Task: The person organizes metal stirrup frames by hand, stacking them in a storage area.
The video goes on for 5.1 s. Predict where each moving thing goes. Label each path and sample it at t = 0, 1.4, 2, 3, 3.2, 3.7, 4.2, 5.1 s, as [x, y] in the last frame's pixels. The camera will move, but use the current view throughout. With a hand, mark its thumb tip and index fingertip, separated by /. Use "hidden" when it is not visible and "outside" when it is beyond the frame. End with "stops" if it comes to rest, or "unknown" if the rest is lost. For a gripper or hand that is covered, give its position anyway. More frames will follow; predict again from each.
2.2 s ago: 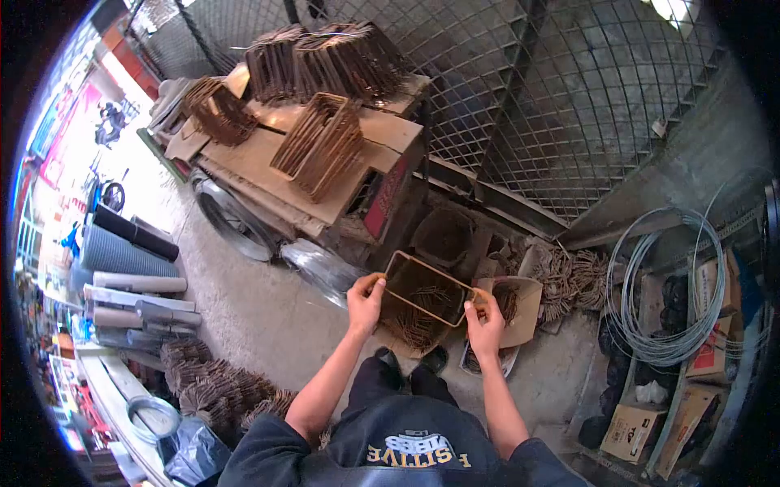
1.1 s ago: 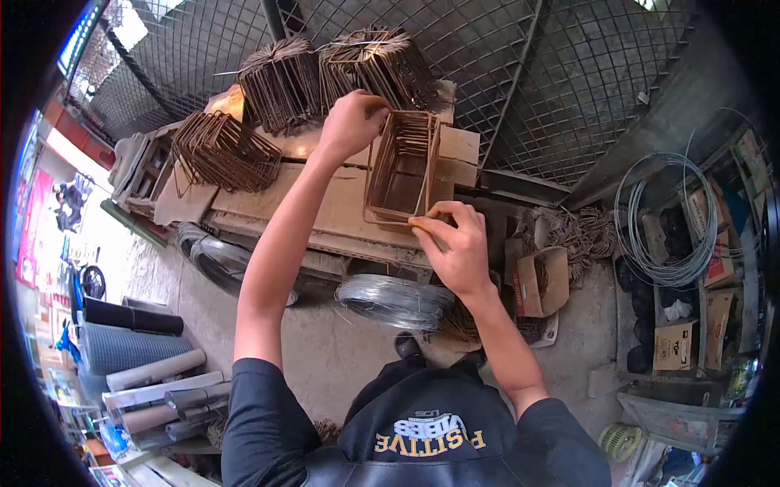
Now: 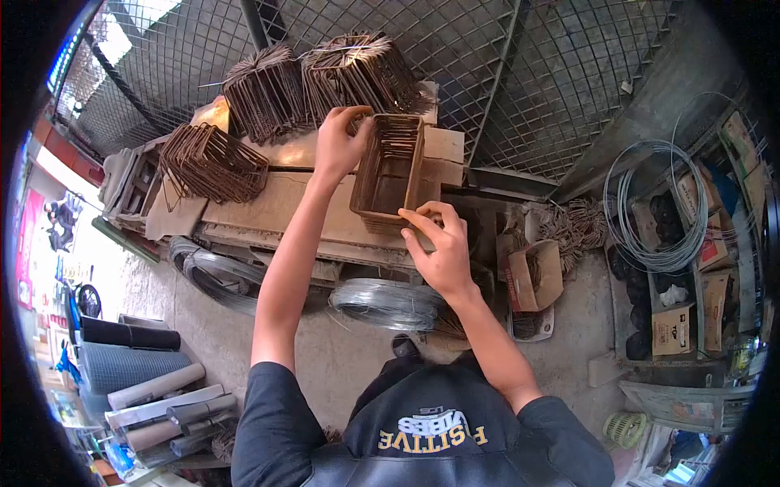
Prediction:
rusty rectangular metal stirrup: hidden hidden [441, 292] [515, 273] [505, 267] [411, 198] [389, 160] [388, 166]
left hand: [370, 117]/[368, 106] [457, 313]/[455, 312] [427, 298]/[429, 297] [506, 274]/[497, 266] [493, 259]/[474, 252] [374, 143]/[367, 134] [373, 109]/[370, 105] [376, 116]/[372, 111]
right hand: [408, 235]/[405, 214] [488, 295]/[485, 291] [453, 281]/[455, 276] [550, 276]/[545, 272] [543, 274]/[537, 271] [461, 260]/[455, 242] [409, 211]/[406, 201] [404, 227]/[398, 211]

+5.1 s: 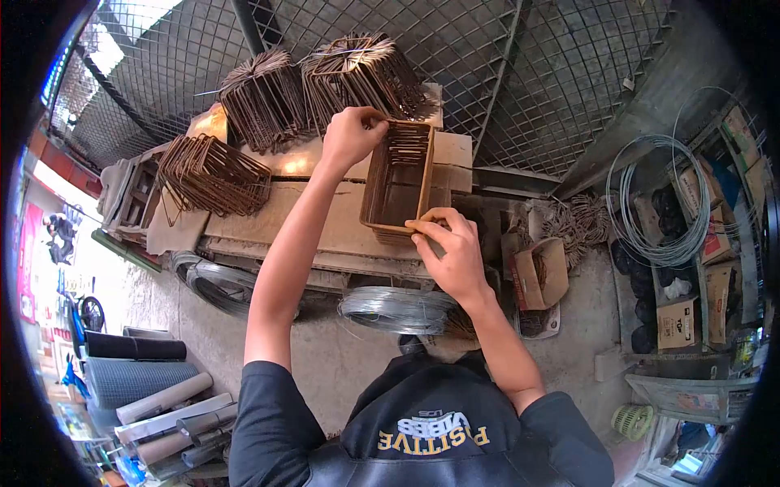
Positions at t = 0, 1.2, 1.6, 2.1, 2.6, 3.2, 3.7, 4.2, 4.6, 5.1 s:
rusty rectangular metal stirrup: hidden hidden hidden [457, 286] [476, 291] [532, 266] [488, 241] [412, 180] [400, 173] [400, 173]
left hand: [385, 124]/[380, 118] [516, 307]/[513, 305] [462, 310]/[459, 315] [444, 292]/[440, 294] [457, 293]/[453, 295] [517, 277]/[509, 269] [457, 256]/[449, 242] [363, 132]/[365, 120] [386, 117]/[390, 109] [390, 121]/[391, 112]
right hand: [420, 241]/[414, 224] [532, 301]/[529, 296] [494, 295]/[492, 292] [476, 279]/[478, 278] [501, 288]/[503, 287] [569, 268]/[567, 272] [547, 264]/[544, 246] [447, 256]/[438, 245] [394, 234]/[389, 228] [385, 238]/[380, 228]

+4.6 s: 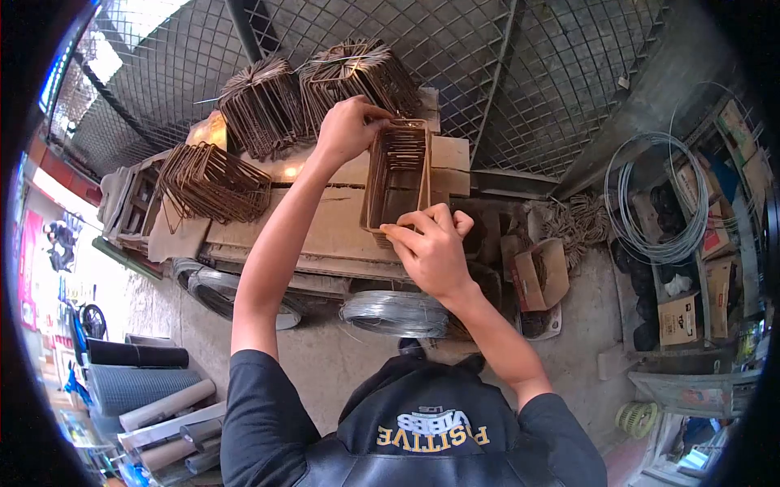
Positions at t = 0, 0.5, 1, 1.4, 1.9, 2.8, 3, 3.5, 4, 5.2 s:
rusty rectangular metal stirrup: hidden hidden hidden hidden hidden hidden hidden [455, 289] [480, 280] [415, 301]
left hand: [384, 123]/[387, 114] [387, 127]/[388, 118] [383, 140]/[376, 122] [410, 248]/[407, 224] [443, 254]/[438, 220] [455, 304]/[454, 306] [439, 303]/[436, 305] [433, 293]/[435, 295] [457, 291]/[455, 290] [359, 307]/[356, 298]
right hand: [393, 238]/[388, 232] [385, 242]/[380, 232] [402, 251]/[400, 229] [484, 279]/[491, 262] [535, 315]/[537, 304] [489, 303]/[488, 300] [476, 280]/[478, 278] [474, 275]/[478, 277] [499, 287]/[501, 285] [470, 314]/[470, 303]

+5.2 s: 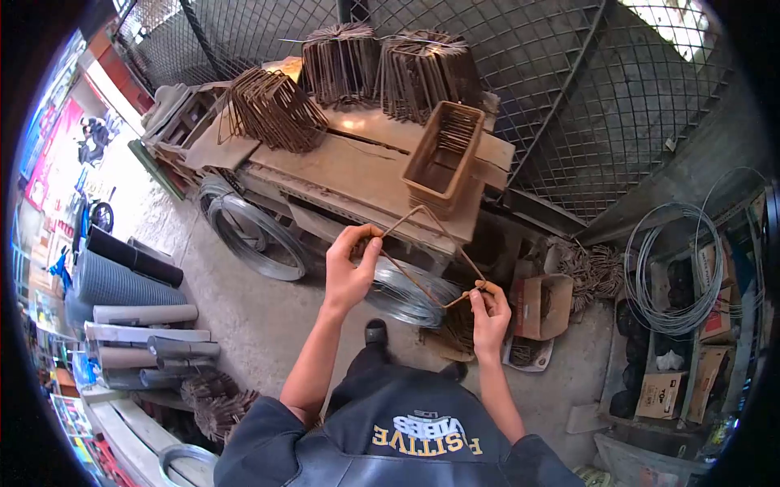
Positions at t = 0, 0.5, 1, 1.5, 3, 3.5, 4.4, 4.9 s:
rusty rectangular metal stirrup: [429, 257] [365, 171] [388, 168] stops
short thin tie wire: hidden [371, 149] [371, 149] [368, 145] [368, 128] stops
left hand: [379, 240]/[379, 232] [351, 125]/[353, 120] [390, 125]/[393, 125] [353, 149]/[352, 146] [374, 200]/[374, 188] [472, 322]/[473, 316] [447, 299]/[443, 300] [448, 300]/[451, 297]
right hand: [474, 292]/[477, 283] [371, 231]/[378, 217] [369, 212]/[385, 202] [366, 222]/[385, 198] [425, 268]/[437, 246] [518, 335]/[522, 325] [480, 296]/[480, 292] [478, 293]/[477, 291]

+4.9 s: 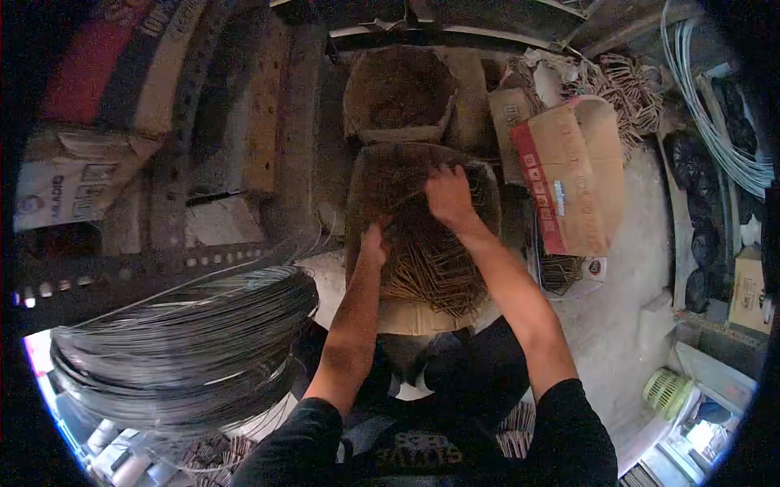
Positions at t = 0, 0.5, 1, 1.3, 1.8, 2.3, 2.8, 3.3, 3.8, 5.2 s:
rusty rectangular metal stirrup: [408, 209] [432, 198] hidden hidden hidden hidden hidden hidden hidden hidden
right hand: [432, 190]/[430, 186] [491, 263]/[473, 237] unknown

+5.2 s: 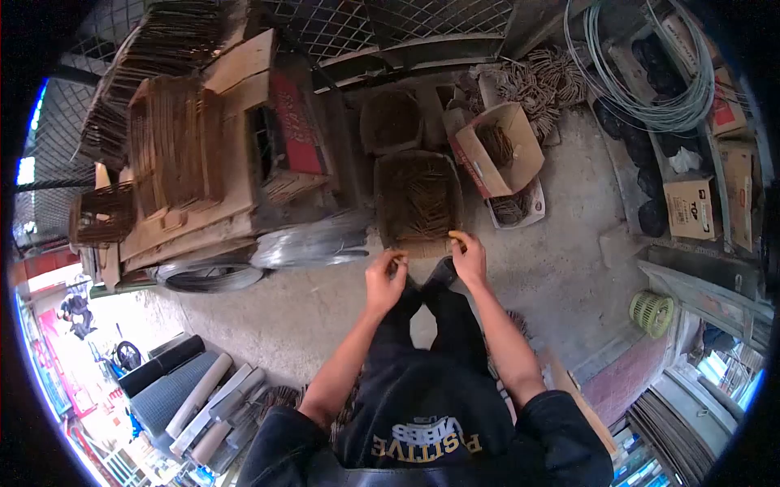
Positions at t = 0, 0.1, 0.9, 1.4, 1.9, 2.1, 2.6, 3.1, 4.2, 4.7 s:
rusty rectangular metal stirrup: hidden hidden hidden [398, 177] [418, 209] [420, 226] [418, 236] [249, 316] [137, 245] [157, 193]
left hand: [403, 260]/[402, 254] [409, 248]/[409, 245] [379, 193]/[385, 191] [379, 193]/[383, 192] [392, 213]/[390, 212] [392, 222]/[391, 220] [374, 243]/[373, 236] [234, 345]/[232, 336] [115, 220]/[117, 208] [146, 156]/[150, 147]
right hand: [454, 239]/[452, 232] [451, 234]/[449, 227] [412, 169]/[416, 170] [416, 178]/[421, 176] [443, 224]/[445, 220] [443, 254]/[446, 249] [462, 274]/[465, 265] [304, 327]/[288, 304] [163, 290]/[157, 283] [159, 243]/[162, 235]

